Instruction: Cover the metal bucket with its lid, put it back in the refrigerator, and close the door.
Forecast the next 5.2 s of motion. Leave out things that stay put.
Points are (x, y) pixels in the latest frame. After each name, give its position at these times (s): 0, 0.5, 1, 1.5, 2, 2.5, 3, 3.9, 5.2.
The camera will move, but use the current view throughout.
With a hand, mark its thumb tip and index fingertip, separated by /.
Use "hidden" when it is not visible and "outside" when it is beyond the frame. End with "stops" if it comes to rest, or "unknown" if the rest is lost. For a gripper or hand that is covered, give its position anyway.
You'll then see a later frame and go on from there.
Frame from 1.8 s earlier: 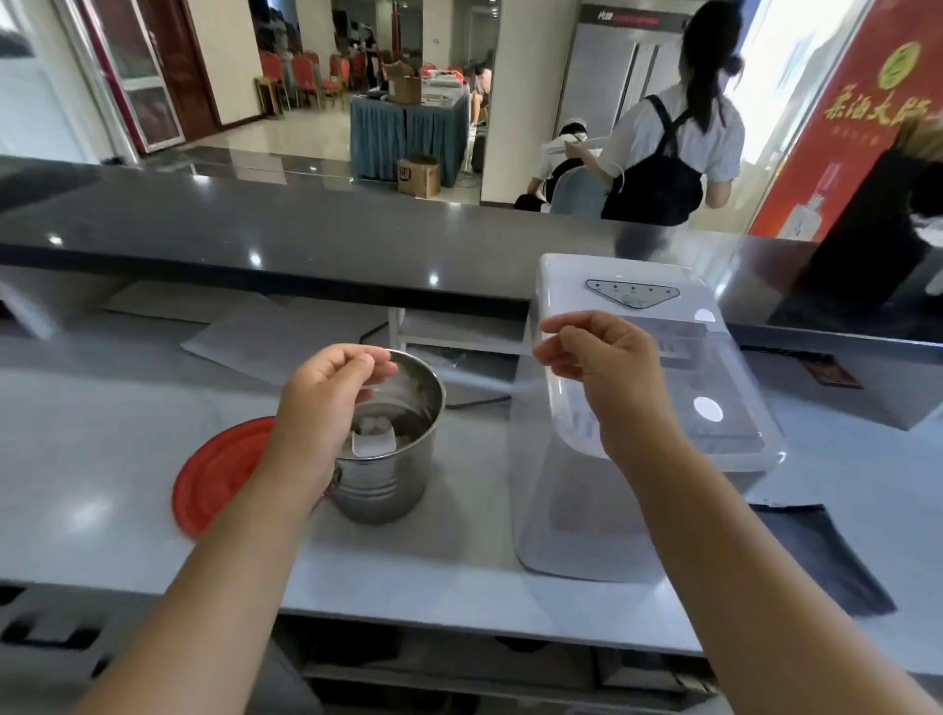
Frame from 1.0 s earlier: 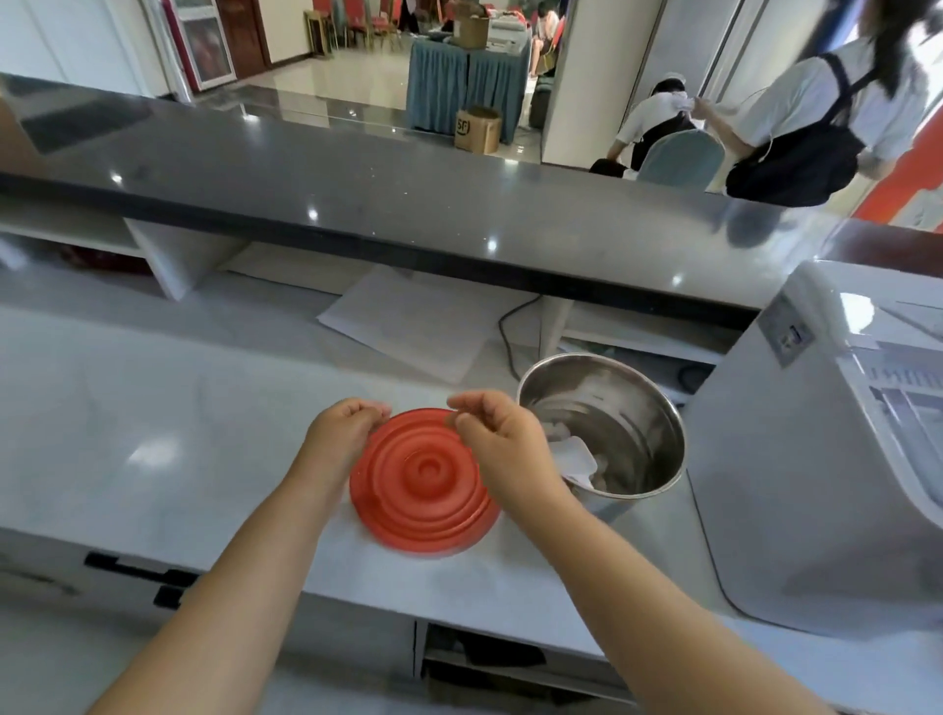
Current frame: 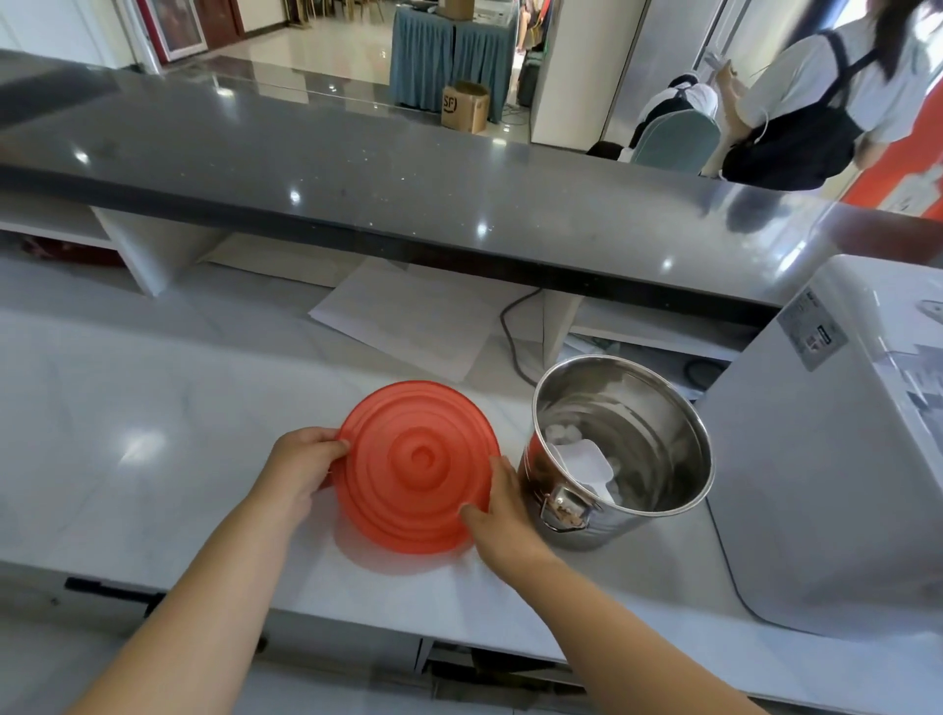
red plastic lid: (417, 466) (419, 354) (611, 350) (634, 422) (626, 430) (629, 434) (630, 444) (604, 454) (607, 458)
metal bucket: (616, 451) (616, 451) (616, 451) (616, 451) (616, 451) (616, 451) (616, 451) (570, 539) (563, 539)
left hand: (347, 446)/(357, 440) (320, 352)/(328, 340) (473, 324)/(513, 321) (547, 399)/(560, 368) (552, 411)/(564, 383) (579, 447)/(537, 445) (519, 465)/(564, 512) (517, 419)/(496, 419) (526, 410)/(503, 382)
right hand: (459, 502)/(485, 449) (486, 375)/(487, 343) (742, 332)/(696, 336) (723, 431)/(715, 396) (708, 431)/(696, 416) (687, 370)/(657, 395) (722, 366)/(646, 398) (680, 460)/(666, 472) (717, 484)/(717, 483)

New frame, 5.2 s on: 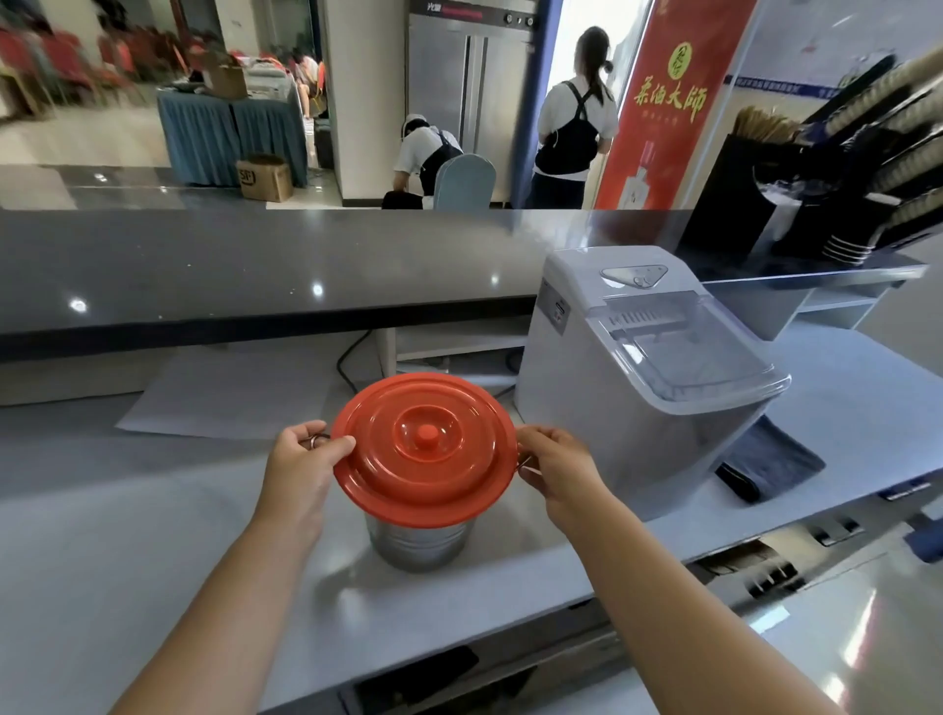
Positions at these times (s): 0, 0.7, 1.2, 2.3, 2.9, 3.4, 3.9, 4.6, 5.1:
red plastic lid: (426, 448) (552, 526) (767, 618) outside outside outside outside outside outside
metal bucket: (421, 532) (515, 615) (680, 702) outside outside outside outside outside outside
left hand: (351, 435)/(326, 418) (474, 483)/(461, 464) (677, 551)/(669, 529) outside outside outside outside outside outside
right hand: (512, 436)/(513, 435) (641, 538)/(648, 532) (872, 652)/(880, 649) outside outside outside outside outside outside

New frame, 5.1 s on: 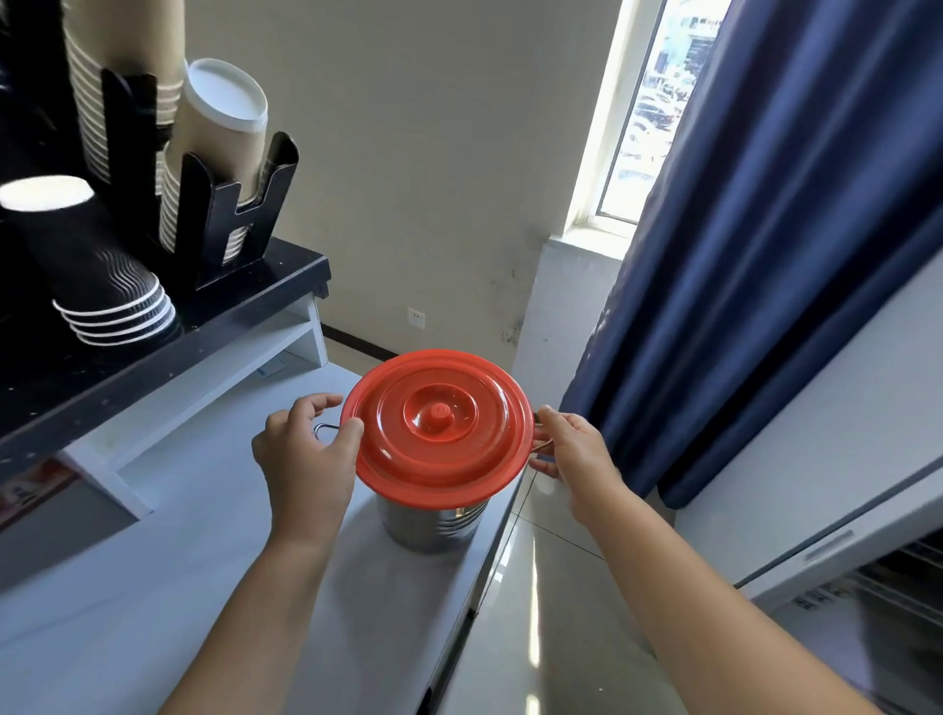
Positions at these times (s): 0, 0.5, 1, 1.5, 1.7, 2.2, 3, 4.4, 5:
glass refrigerator door: (869, 612) (869, 612) (869, 612) (869, 612) (869, 612) outside outside hidden hidden
left hand: (348, 418)/(340, 398) (481, 414)/(482, 399) (722, 444)/(744, 433) outside outside outside outside unknown
right hand: (540, 407)/(529, 423) (587, 458)/(557, 465) (791, 482)/(774, 474) outside outside outside outside unknown

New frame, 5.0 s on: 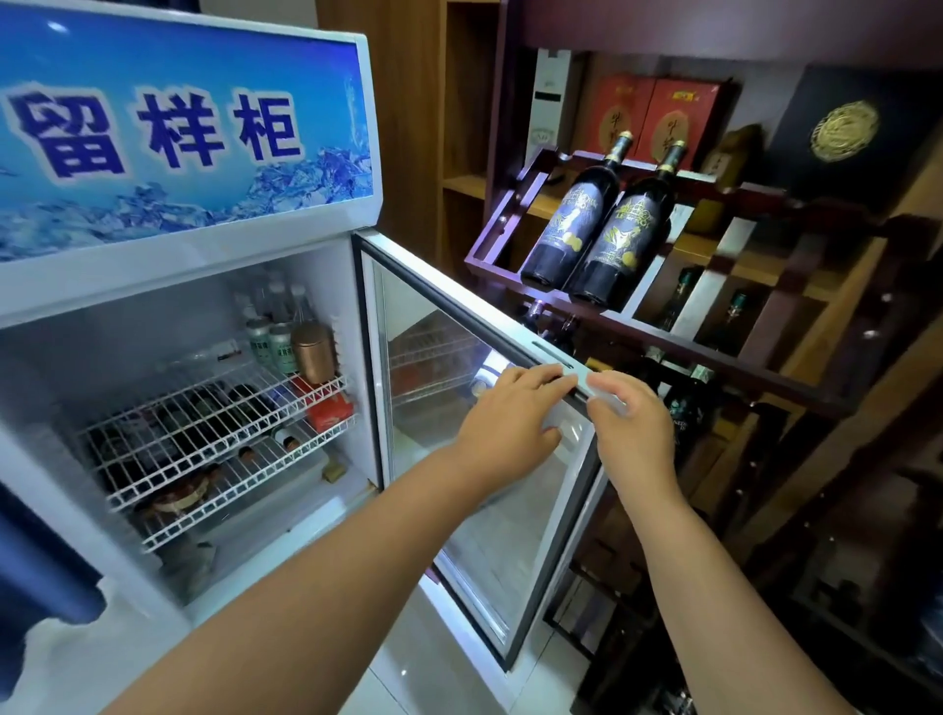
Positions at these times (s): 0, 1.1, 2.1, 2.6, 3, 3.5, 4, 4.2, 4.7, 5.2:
red plastic lid: hidden hidden hidden hidden hidden hidden hidden outside outside (109, 442)
metal bucket: hidden hidden hidden hidden hidden hidden outside outside (48, 658) (163, 533)
glass refrigerator door: (479, 450) (489, 402) stops
left hand: (555, 422)/(575, 367) (14, 627)/(55, 597) unknown
right hand: (596, 400)/(585, 374) (34, 497)/(1, 501) unknown

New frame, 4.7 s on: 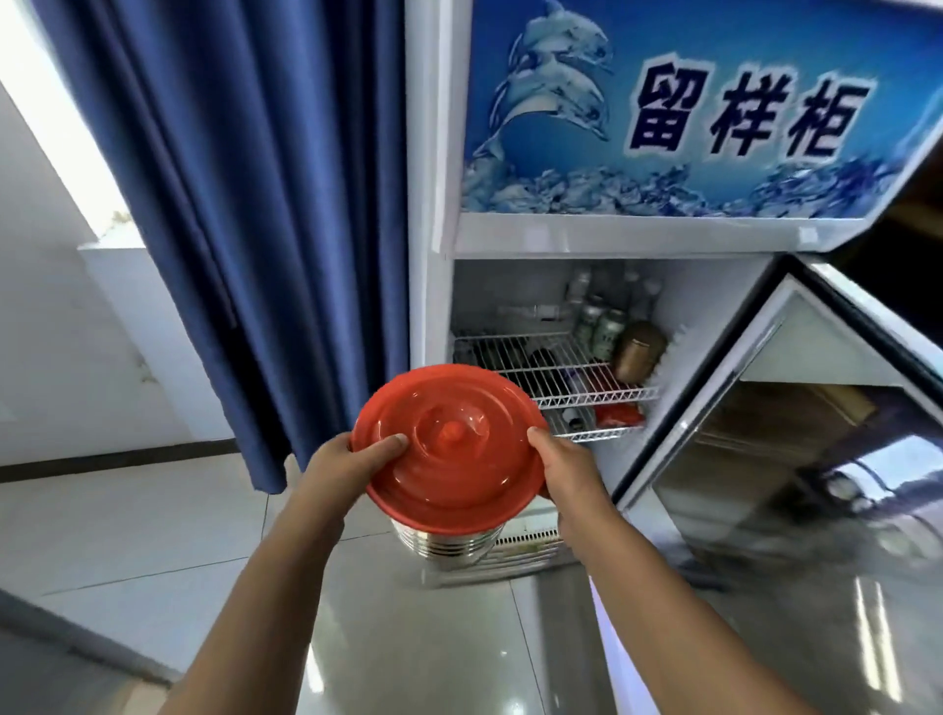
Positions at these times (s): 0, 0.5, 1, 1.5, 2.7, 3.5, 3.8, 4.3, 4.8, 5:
red plastic lid: (451, 447) (534, 395) (561, 346) (555, 317) (542, 311) stops
metal bucket: (448, 540) (524, 473) (551, 410) (550, 372) (534, 360) stops
glass refrigerator door: (796, 509) (796, 509) (796, 509) (796, 509) (796, 509) (796, 509) (796, 509) (816, 591) (758, 551) (749, 544)
left hand: (413, 439)/(400, 444) (501, 378)/(487, 381) (519, 327)/(513, 335) (526, 306)/(510, 315) (507, 304)/(499, 307) (582, 356)/(584, 360) (652, 368)/(656, 374) outside outside outside
right hand: (526, 432)/(513, 448) (599, 387)/(588, 396) (614, 339)/(609, 344) (602, 305)/(597, 318) (585, 305)/(571, 319) (654, 354)/(642, 355) (731, 373)/(717, 366) outside outside outside

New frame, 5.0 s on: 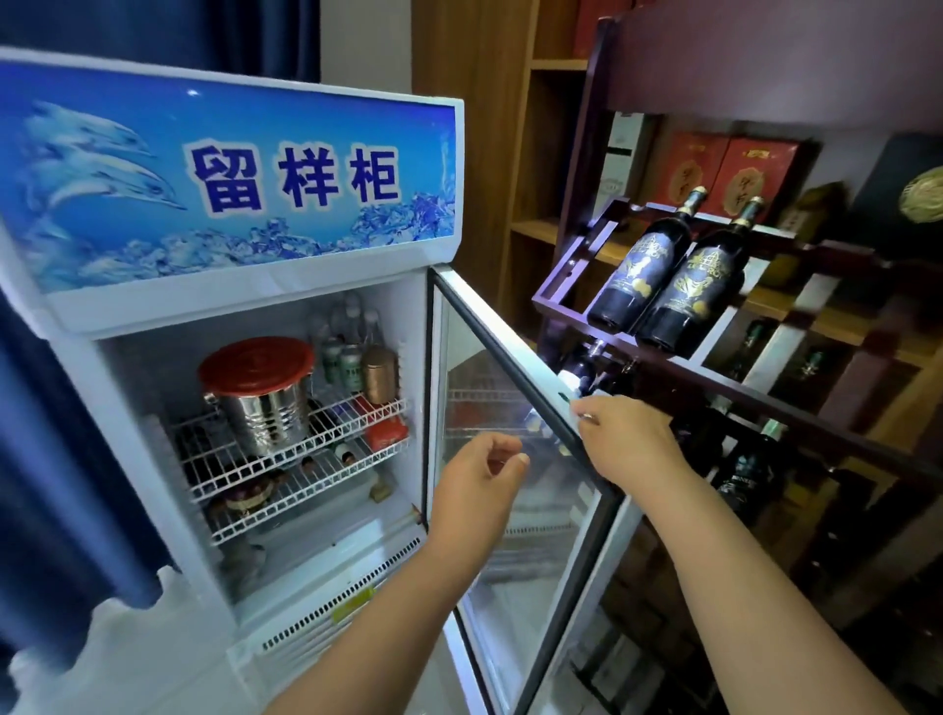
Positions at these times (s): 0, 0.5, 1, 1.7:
glass refrigerator door: (516, 494) (420, 498) (336, 475) (277, 426)
left hand: (522, 453)/(527, 448) (391, 457)/(388, 441) (195, 467)/(179, 441) (58, 371)/(40, 368)
right hand: (597, 414)/(576, 415) (424, 413)/(415, 403) (275, 416)/(260, 383) (153, 394)/(149, 348)

